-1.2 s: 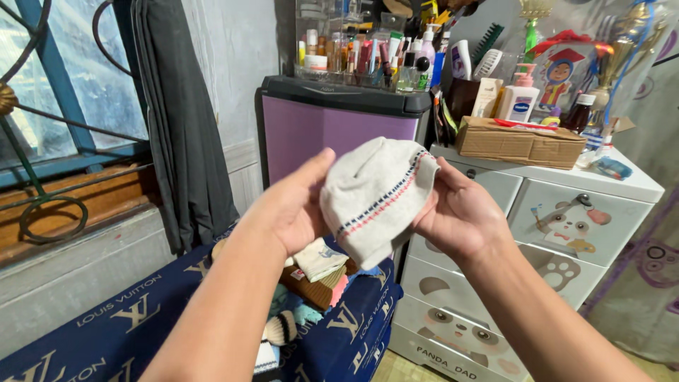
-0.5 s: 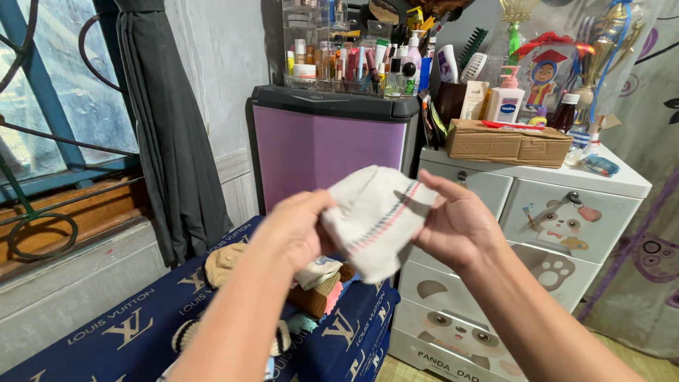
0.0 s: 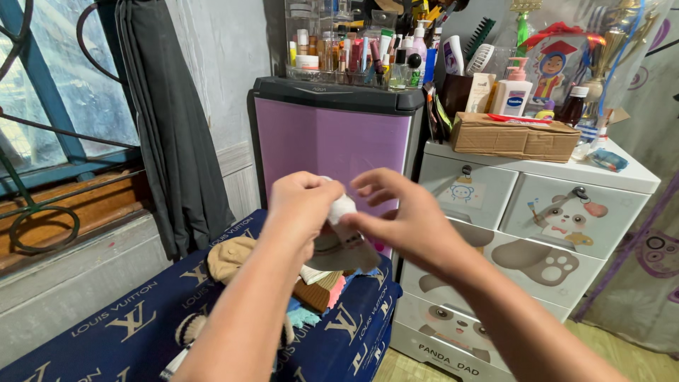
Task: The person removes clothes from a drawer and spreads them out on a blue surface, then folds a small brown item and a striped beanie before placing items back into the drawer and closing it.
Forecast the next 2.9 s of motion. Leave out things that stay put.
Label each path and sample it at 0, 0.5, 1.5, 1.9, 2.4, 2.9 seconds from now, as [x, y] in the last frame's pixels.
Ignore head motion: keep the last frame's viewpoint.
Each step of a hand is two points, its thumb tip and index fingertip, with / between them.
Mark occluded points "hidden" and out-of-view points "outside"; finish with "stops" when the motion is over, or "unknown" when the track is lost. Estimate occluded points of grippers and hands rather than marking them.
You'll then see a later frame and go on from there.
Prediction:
light gray beanie with navy and red stripes: [344, 236] [383, 221] [382, 233] [393, 272] [413, 318] [336, 339]
left hand: [340, 185]/[337, 189] [353, 211]/[329, 180] [354, 225]/[330, 213] [376, 250]/[378, 245] [392, 279]/[379, 279] [312, 324]/[315, 309]
right hand: [349, 220]/[356, 187] [399, 186]/[384, 177] [416, 201]/[416, 197] [423, 224]/[410, 236] [441, 275]/[433, 277] [358, 301]/[350, 315]

